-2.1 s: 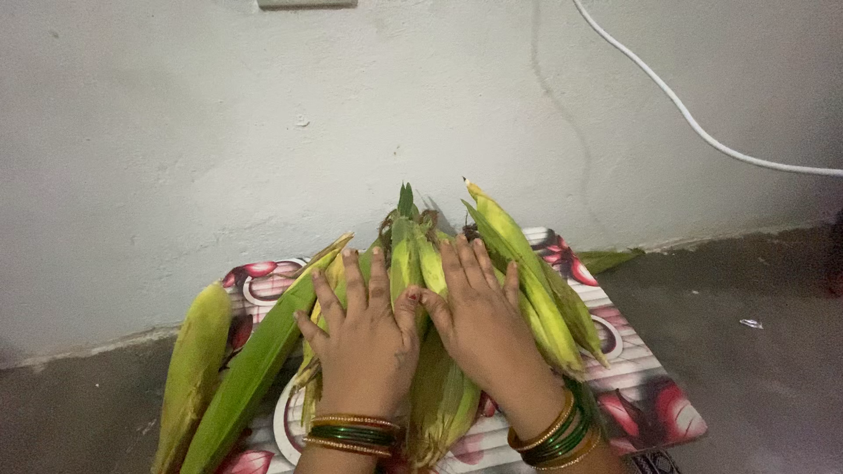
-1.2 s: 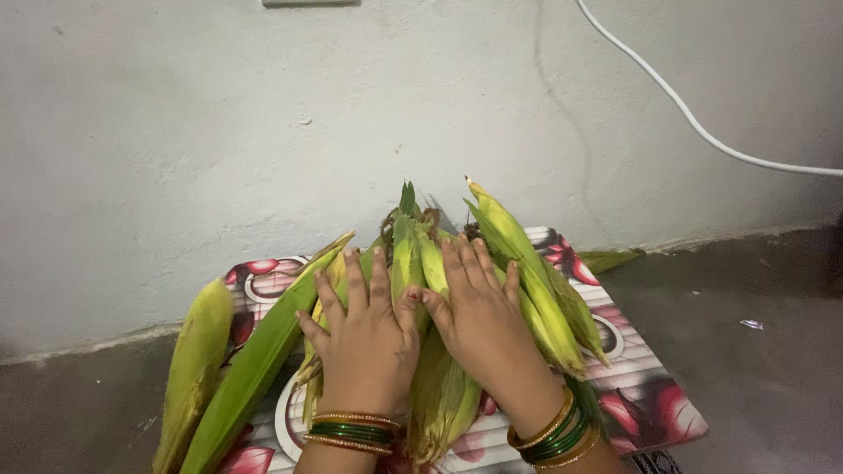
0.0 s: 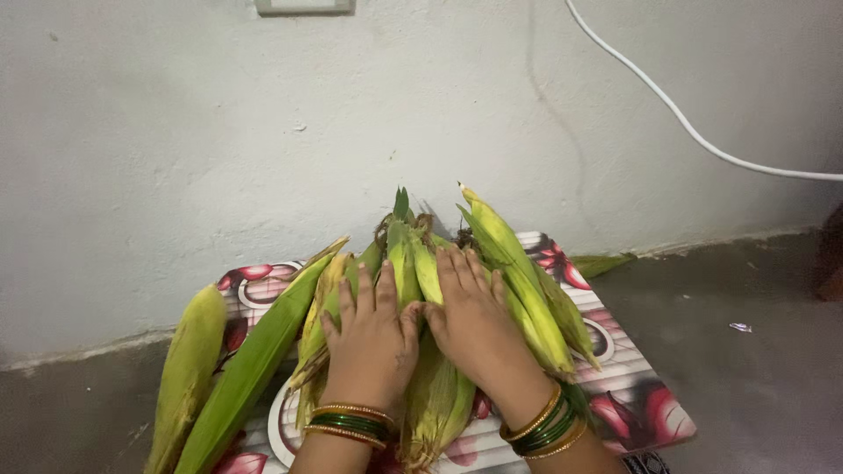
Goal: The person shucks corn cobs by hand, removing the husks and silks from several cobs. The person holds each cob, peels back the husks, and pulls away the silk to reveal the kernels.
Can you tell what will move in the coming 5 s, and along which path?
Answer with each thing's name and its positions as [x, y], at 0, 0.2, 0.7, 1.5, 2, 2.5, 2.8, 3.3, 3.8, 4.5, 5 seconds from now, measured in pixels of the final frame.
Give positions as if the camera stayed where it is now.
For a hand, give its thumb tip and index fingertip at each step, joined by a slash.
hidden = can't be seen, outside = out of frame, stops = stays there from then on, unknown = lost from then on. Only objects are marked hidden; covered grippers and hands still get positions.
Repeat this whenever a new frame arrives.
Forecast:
corn cob with long brown silk: [402, 276] [402, 276] [398, 287] [335, 311] [337, 296] [347, 318] [347, 327] [313, 323] [294, 324] [317, 305] [242, 279]
bunch of green outer husk leaves: hidden hidden hidden hidden hidden hidden hidden hidden hidden [345, 236] [366, 233]
left hand: [411, 304]/[384, 261] [413, 311]/[387, 262] [398, 317]/[375, 279] [302, 237]/[331, 246] [320, 248]/[322, 239] [319, 263]/[340, 272] [321, 269]/[339, 280] [272, 254]/[308, 266] [259, 258]/[281, 279] [306, 261]/[311, 263] [242, 261]/[229, 267]
right hand: [430, 306]/[446, 254] [426, 309]/[445, 253] [433, 325]/[449, 248] [331, 246]/[340, 239] [338, 228]/[345, 240] [340, 245]/[342, 247] [345, 254]/[345, 241] [324, 251]/[322, 253] [275, 286]/[299, 239] [332, 252]/[335, 253] [364, 222]/[356, 243]

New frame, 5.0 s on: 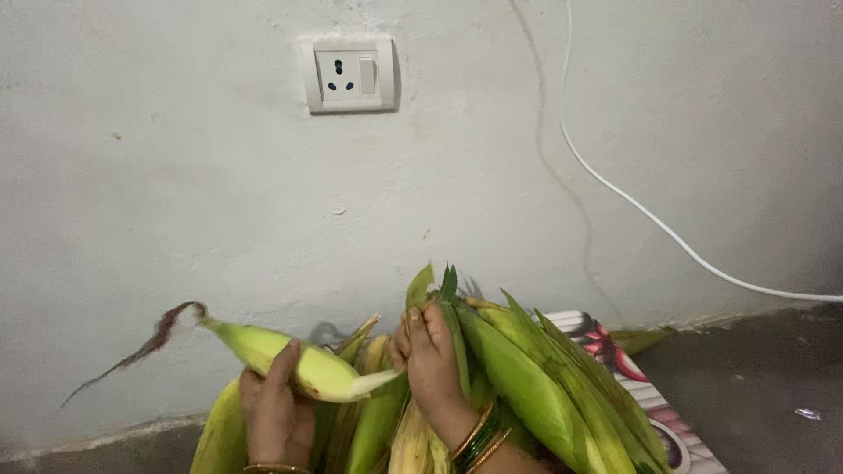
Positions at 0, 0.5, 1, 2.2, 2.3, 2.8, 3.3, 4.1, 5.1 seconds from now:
corn cob with long brown silk: [290, 361] [289, 386] [366, 406] [345, 403] [346, 402] [333, 387] [300, 367] [344, 369] [357, 375]
bunch of green outer husk leaves: [416, 316] [401, 342] [397, 356] [395, 343] [389, 346] [372, 339] [417, 316] [382, 328] [400, 319]
left hand: [291, 343]/[275, 345] [264, 352]/[282, 353] [350, 347]/[347, 347] [296, 334]/[333, 346] [301, 341]/[338, 355] [269, 343]/[314, 343] [284, 345]/[286, 351] [332, 340]/[349, 343] [358, 351]/[359, 342]
right hand: [414, 306]/[406, 326] [377, 325]/[385, 338] [365, 334]/[363, 337] [394, 321]/[380, 332] [383, 320]/[374, 328] [361, 353]/[357, 357] [402, 310]/[391, 327] [371, 335]/[366, 346] [387, 316]/[377, 323]

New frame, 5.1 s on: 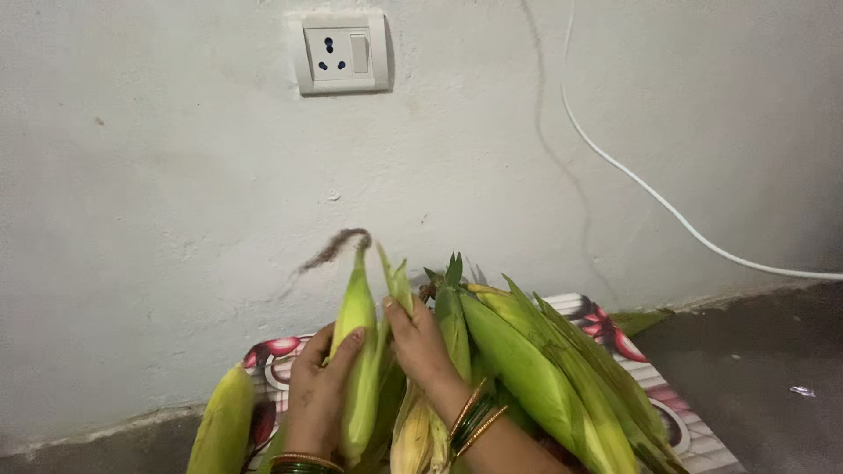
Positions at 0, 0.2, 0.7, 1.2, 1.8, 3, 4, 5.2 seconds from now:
corn cob with long brown silk: [357, 358] [323, 358] [302, 356] [269, 351] [304, 349] [325, 346] [351, 357] [288, 349]
bunch of green outer husk leaves: [399, 303] [408, 316] [393, 311] [369, 337] [353, 354] [363, 342] [375, 322] [405, 310]
left hand: [358, 335]/[359, 326] [302, 322]/[315, 330] [278, 324]/[290, 343] [225, 341]/[252, 329] [296, 327]/[302, 329] [330, 322]/[322, 315] [338, 325]/[346, 321] [285, 328]/[286, 328]
right hand: [386, 300]/[377, 307] [400, 291]/[377, 311] [383, 308]/[379, 335] [331, 363]/[353, 364] [330, 364]/[362, 377] [358, 355]/[374, 359] [371, 331]/[381, 339] [388, 300]/[384, 301]

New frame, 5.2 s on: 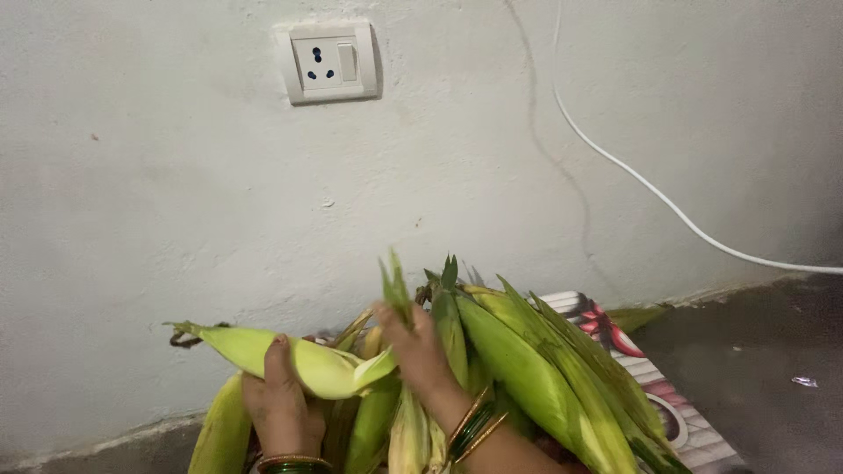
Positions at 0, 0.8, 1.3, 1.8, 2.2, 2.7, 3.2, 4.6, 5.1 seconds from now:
corn cob with long brown silk: [283, 359] [271, 340] [279, 348] [299, 344] [289, 349] [325, 373] [572, 338] [428, 355] [349, 382]
bunch of green outer husk leaves: [399, 316] [360, 369] [372, 352] [402, 360] [384, 354] [454, 328] [748, 331] [801, 465] hidden
left hand: [279, 338]/[281, 338] [328, 332]/[278, 347] [269, 335]/[298, 336] [318, 335]/[327, 326] [305, 338]/[302, 329] [340, 370]/[326, 355] [588, 328]/[580, 324] [390, 308]/[430, 323] [328, 347]/[334, 338]
right hand: [382, 307]/[378, 308] [357, 387]/[372, 383] [361, 367]/[359, 371] [386, 329]/[374, 345] [366, 338]/[379, 350] [435, 287]/[435, 299] [693, 264]/[675, 287] [457, 324]/[454, 311] [336, 346]/[342, 324]

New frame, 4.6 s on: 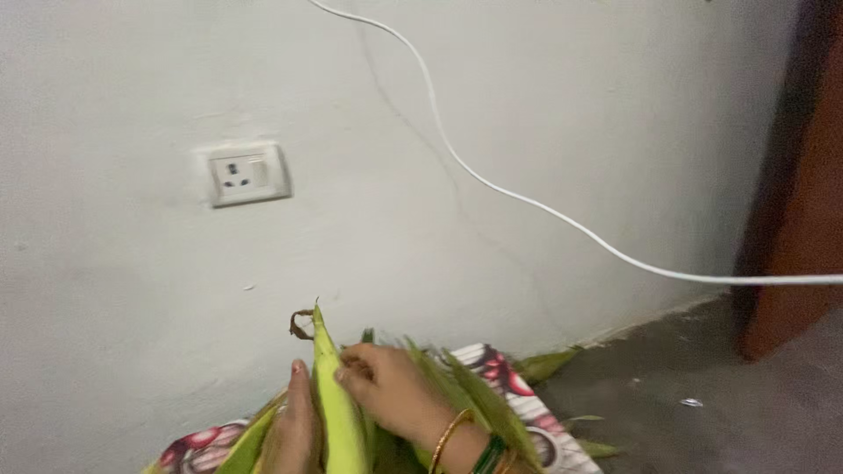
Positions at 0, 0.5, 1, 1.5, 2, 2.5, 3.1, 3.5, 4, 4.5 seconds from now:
corn cob with long brown silk: [337, 408] [266, 447] [257, 467] outside outside outside outside outside [185, 446] [163, 440]
bunch of pale inner husk leaves: hidden hidden hidden hidden hidden hidden [284, 409] [228, 461] [248, 422] [270, 416]
left hand: [298, 369]/[341, 378] [243, 415]/[253, 405] [263, 428]/[255, 409] [271, 423]/[258, 408] [262, 436]/[253, 415] [240, 414]/[267, 415] [116, 456]/[151, 445] [85, 469]/[131, 452] [169, 422]/[178, 425] [192, 431]/[170, 426]
right hand: [339, 373]/[343, 363] [242, 409]/[251, 388] [230, 394]/[237, 392] [242, 398]/[245, 396] [236, 430]/[235, 428] [250, 400]/[255, 395] [315, 348]/[310, 354] [213, 425]/[208, 434] [228, 435]/[230, 432] [270, 391]/[276, 402]

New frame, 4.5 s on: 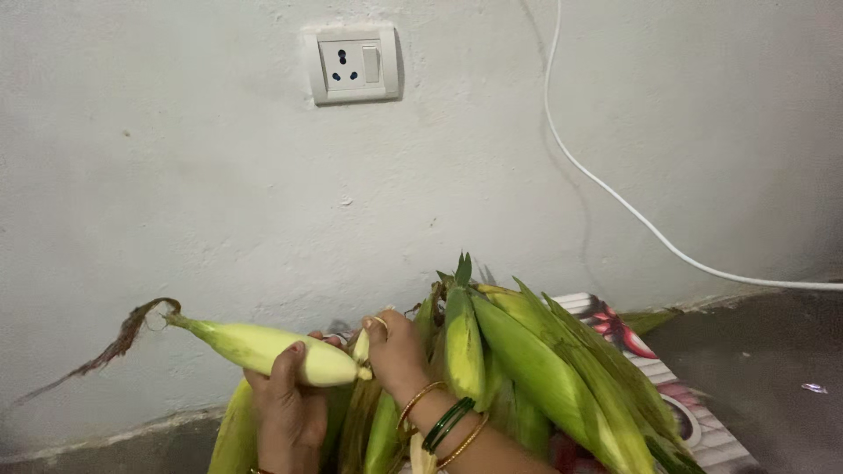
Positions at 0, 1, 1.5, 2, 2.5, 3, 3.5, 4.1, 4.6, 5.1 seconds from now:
corn cob with long brown silk: [270, 352] [242, 356] [347, 373] [361, 385] [338, 375] [332, 377] [231, 392] [232, 376] [276, 342] [221, 350]
bunch of pale inner husk leaves: [366, 342] [353, 372] [370, 334] [389, 327] [373, 330] [369, 348] [389, 359] [348, 389] [335, 413] [338, 381]
left hand: [297, 348]/[275, 339] [250, 342]/[245, 342] [335, 343]/[343, 340] [378, 364]/[351, 334] [343, 355]/[344, 348] [305, 336]/[318, 349] [182, 371]/[175, 388] [190, 360]/[228, 353] [307, 345]/[291, 350] [236, 343]/[233, 352]
right hand: [367, 318]/[371, 329] [327, 379]/[335, 380] [356, 312]/[349, 308] [359, 313]/[365, 315] [360, 309]/[357, 311] [380, 287]/[376, 315] [393, 288]/[394, 304] [328, 419]/[333, 406] [346, 433]/[354, 428] [322, 401]/[343, 397]

